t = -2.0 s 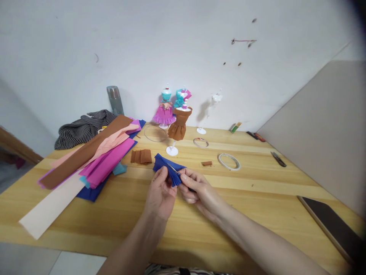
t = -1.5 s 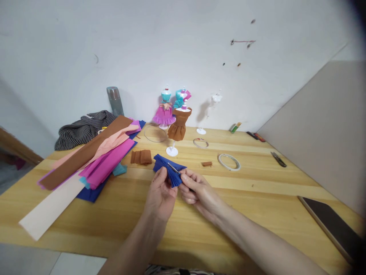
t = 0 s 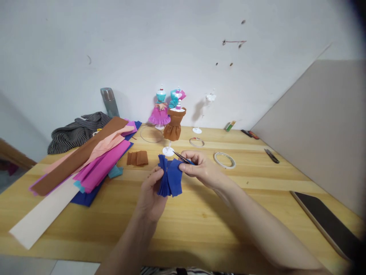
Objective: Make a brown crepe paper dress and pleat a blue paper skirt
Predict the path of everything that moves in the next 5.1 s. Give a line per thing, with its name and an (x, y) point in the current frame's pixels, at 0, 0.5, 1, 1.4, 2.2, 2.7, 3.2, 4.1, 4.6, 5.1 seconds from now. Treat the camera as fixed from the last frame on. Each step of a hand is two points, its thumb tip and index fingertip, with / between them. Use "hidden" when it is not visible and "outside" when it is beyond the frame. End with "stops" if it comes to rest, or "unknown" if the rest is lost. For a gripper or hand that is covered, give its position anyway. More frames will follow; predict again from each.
pleated blue crepe paper: (164, 179) (141, 173) (104, 182) (116, 174) (177, 127) (202, 144) (193, 150) (194, 150) (192, 141) (192, 143)
flat blue crepe paper piece: (176, 176) (171, 170) (151, 173) (134, 147) (141, 147) (147, 147) stops
blue-handled thread snips: (185, 159) (183, 162) (163, 168) (146, 147) (202, 133) (218, 150) (218, 146) (230, 148) (234, 145) (222, 142)
left hand: (164, 170)/(161, 174) (138, 166)/(140, 166) (102, 176)/(101, 175) (112, 170)/(110, 165) (179, 132)/(172, 136) (193, 147)/(193, 151) (193, 150)/(192, 154) (200, 161)/(208, 129) (193, 144)/(194, 144) (195, 144)/(195, 135)
right hand: (179, 166)/(183, 169) (180, 166)/(183, 169) (160, 172)/(162, 175) (143, 150)/(138, 144) (193, 136)/(188, 138) (203, 159)/(210, 110) (205, 152)/(204, 120) (217, 147)/(222, 124) (215, 143)/(212, 127) (207, 148)/(209, 147)

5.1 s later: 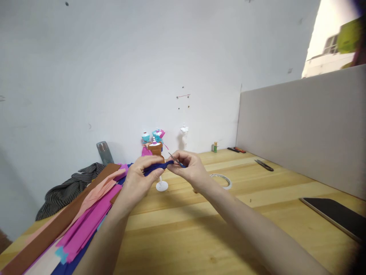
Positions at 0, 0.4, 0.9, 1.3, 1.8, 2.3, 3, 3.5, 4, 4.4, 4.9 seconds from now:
pleated blue crepe paper: (158, 167) (157, 170) (160, 170) (153, 166) (154, 166) (156, 166) (149, 162) (159, 166) (156, 164) stops
blue-handled thread snips: (177, 160) (174, 168) (172, 168) (173, 163) (171, 169) (173, 158) (171, 163) (171, 162) (165, 166) (170, 169) (170, 170)
left hand: (161, 167)/(162, 161) (164, 174)/(162, 157) (167, 174)/(170, 169) (156, 166)/(156, 164) (158, 168)/(158, 166) (158, 168)/(160, 164) (163, 171)/(169, 169) (161, 167)/(161, 164) (157, 165)/(158, 160) stops
right hand: (167, 167)/(170, 166) (167, 171)/(168, 171) (166, 173)/(164, 172) (166, 167)/(167, 174) (163, 172)/(170, 180) (168, 164)/(171, 168) (163, 169)/(165, 173) (166, 166)/(166, 172) (162, 169)/(166, 178) (161, 171)/(171, 180) (161, 171)/(169, 180)

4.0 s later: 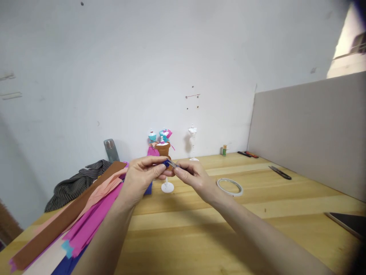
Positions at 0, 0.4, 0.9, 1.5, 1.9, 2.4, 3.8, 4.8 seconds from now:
left hand: (167, 164)/(167, 159) (168, 164)/(167, 162) (169, 164)/(168, 162) (168, 165)/(168, 164) (172, 167)/(169, 167) (171, 168)/(170, 168) (170, 169)/(168, 168) (170, 171)/(170, 171)

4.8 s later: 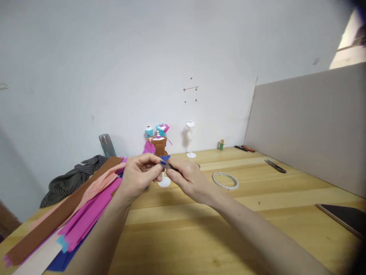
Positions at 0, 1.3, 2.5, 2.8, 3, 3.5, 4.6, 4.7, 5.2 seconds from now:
pleated blue crepe paper: (165, 160) (166, 166) (165, 159) (165, 164) (165, 165) (166, 164) (165, 171) (165, 170) (157, 161)
left hand: (164, 166)/(164, 166) (166, 169)/(166, 170) (166, 166)/(164, 165) (165, 168)/(164, 169) (166, 169)/(165, 170) (166, 169)/(164, 169) (165, 178)/(164, 177) (165, 176)/(163, 176) (152, 161)/(155, 162)
right hand: (166, 170)/(166, 177) (168, 170)/(171, 179) (166, 168)/(169, 176) (167, 169)/(172, 179) (169, 169)/(178, 178) (168, 169)/(173, 177) (165, 174)/(176, 182) stops

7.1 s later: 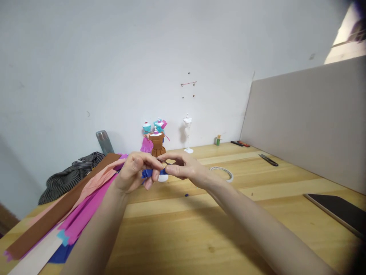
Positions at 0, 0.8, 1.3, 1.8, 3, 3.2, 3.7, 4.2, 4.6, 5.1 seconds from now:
pleated blue crepe paper: (152, 173) (151, 175) (154, 166) (160, 165) (157, 158) (154, 165) (163, 162) stops
blue-handled thread snips: hidden (170, 165) (173, 161) (177, 158) (180, 155) (175, 161) (189, 148) (176, 156) (177, 155) (174, 157)
left hand: (139, 156)/(161, 169) (142, 158)/(162, 170) (155, 168)/(158, 154) (161, 167)/(166, 168) (150, 162)/(151, 149) (162, 168)/(164, 160) (163, 164)/(164, 166) (165, 166)/(166, 168) (161, 168)/(162, 171) (156, 166)/(158, 170)
right hand: (162, 170)/(155, 164) (162, 174)/(166, 173) (166, 167)/(175, 168) (169, 163)/(174, 163) (170, 158)/(167, 155) (167, 162)/(162, 159) (174, 153)/(171, 151) (167, 163)/(169, 164) stops

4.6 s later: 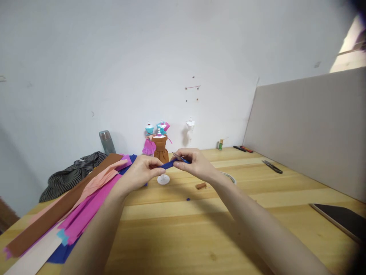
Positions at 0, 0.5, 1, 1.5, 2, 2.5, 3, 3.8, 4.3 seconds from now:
pleated blue crepe paper: (167, 165) (164, 166) (161, 166) (160, 165) (163, 164) (166, 156) (166, 151) (160, 155) (163, 166)
blue-handled thread snips: (181, 158) (178, 160) (176, 162) (181, 159) (174, 164) (181, 157) (183, 154) (177, 156) (173, 163)
left hand: (164, 170)/(165, 173) (159, 168)/(161, 173) (159, 167)/(160, 172) (155, 169)/(156, 172) (164, 165)/(165, 159) (149, 152)/(148, 148) (144, 153)/(144, 156) (144, 151)/(146, 151) (164, 166)/(167, 169)
right hand: (173, 164)/(173, 165) (172, 164)/(175, 166) (173, 166)/(173, 166) (179, 162)/(180, 162) (174, 165)/(174, 166) (177, 159)/(179, 161) (177, 154)/(176, 156) (171, 156)/(170, 158) (166, 167)/(168, 169)

